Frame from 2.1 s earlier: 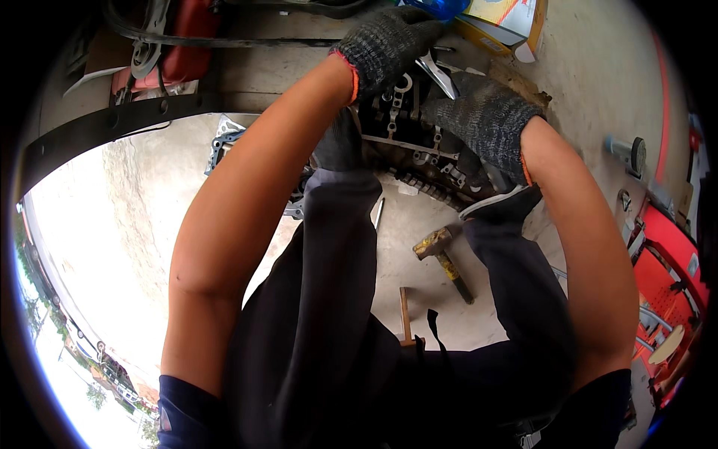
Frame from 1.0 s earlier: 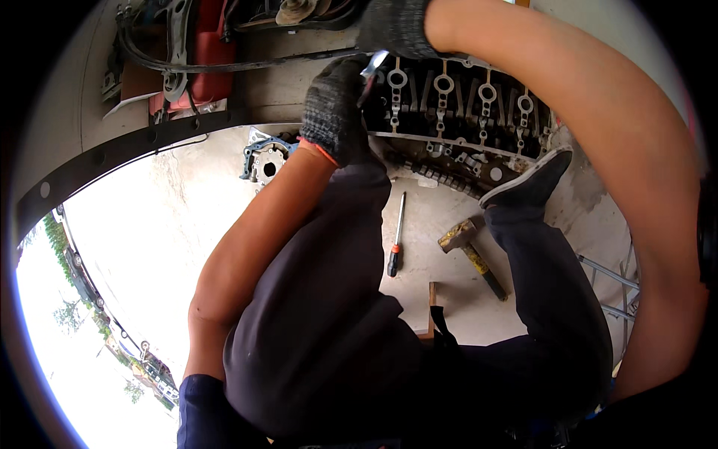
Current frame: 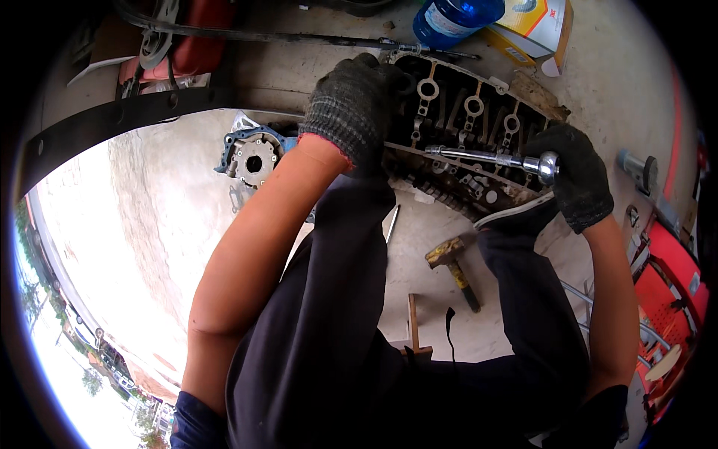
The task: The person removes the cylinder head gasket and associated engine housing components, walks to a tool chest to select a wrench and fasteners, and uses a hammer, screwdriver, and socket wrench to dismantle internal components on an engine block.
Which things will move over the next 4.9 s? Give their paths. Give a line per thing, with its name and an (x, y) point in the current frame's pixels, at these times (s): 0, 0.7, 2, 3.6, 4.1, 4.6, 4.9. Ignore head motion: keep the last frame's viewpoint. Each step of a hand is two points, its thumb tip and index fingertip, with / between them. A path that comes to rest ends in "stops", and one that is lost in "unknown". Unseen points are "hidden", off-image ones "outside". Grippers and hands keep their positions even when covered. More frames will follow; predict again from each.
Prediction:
chrome ratchet wrench with extension: (530, 165) (449, 260) (408, 276) stops
small dark metal rocker arm: hidden hidden hidden hidden (449, 175) (449, 167) (450, 159)
left hand: (389, 91)/(388, 79) (404, 113)/(401, 107) (418, 181)/(424, 168) (415, 169)/(420, 160) (442, 189)/(447, 148) (429, 178)/(443, 152) (436, 179)/(442, 147)
right hand: (546, 162)/(536, 147) (461, 275)/(459, 267) (409, 115)/(414, 107) (420, 117)/(421, 109) (459, 172)/(454, 166) (466, 163)/(456, 155) (467, 157)/(463, 147)

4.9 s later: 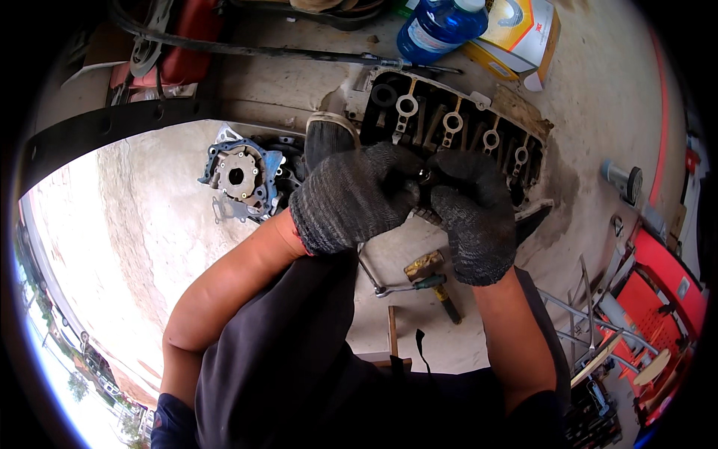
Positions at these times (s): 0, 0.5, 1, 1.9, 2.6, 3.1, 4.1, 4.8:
small dark metal rocker arm: (423, 177) (424, 167) (423, 165) (421, 163) (419, 160) hidden hidden (397, 165)
left hand: (408, 197)/(416, 165) (406, 180)/(421, 148) (411, 182)/(428, 148) (399, 176)/(417, 141) (400, 174)/(417, 136) (398, 169)/(411, 136) (390, 167)/(404, 136) (392, 166)/(407, 142)
right hand: (440, 176)/(437, 165) (443, 168)/(440, 151) (431, 177)/(429, 158) (433, 170)/(435, 149) (436, 168)/(439, 146) (416, 168)/(411, 148) (428, 145)/(402, 133) (410, 176)/(397, 151)

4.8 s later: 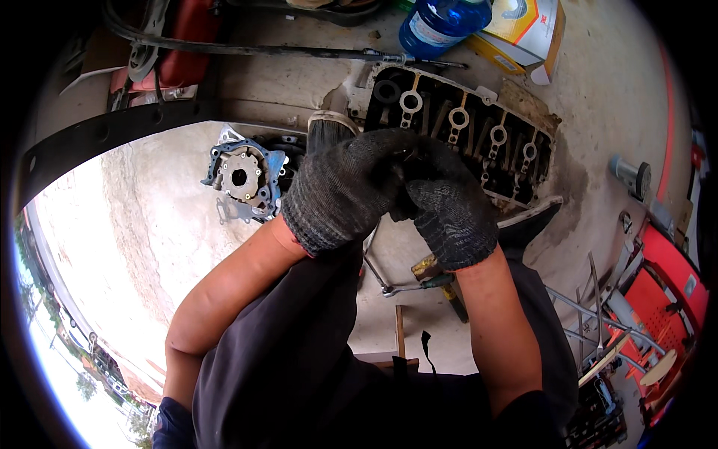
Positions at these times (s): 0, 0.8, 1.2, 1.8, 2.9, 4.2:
small dark metal rocker arm: (402, 164) (404, 160) (405, 158) (400, 153) (396, 156) (404, 145)
left hand: (396, 165)/(411, 140) (391, 188)/(412, 142) (374, 161)/(398, 140) (369, 161)/(395, 138) (370, 166)/(393, 135) (393, 166)/(402, 117)
right hand: (415, 175)/(401, 149) (421, 155)/(413, 139) (426, 159)/(411, 142) (411, 167)/(416, 141) (411, 157)/(404, 142) (402, 166)/(401, 148)

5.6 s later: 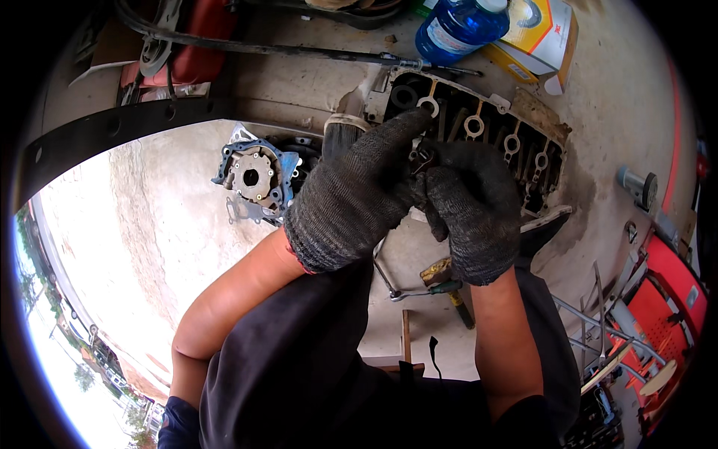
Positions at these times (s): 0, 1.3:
small dark metal rocker arm: (420, 158) outside
left hand: (417, 189)/(423, 119) outside
right hand: (436, 175)/(436, 143) outside

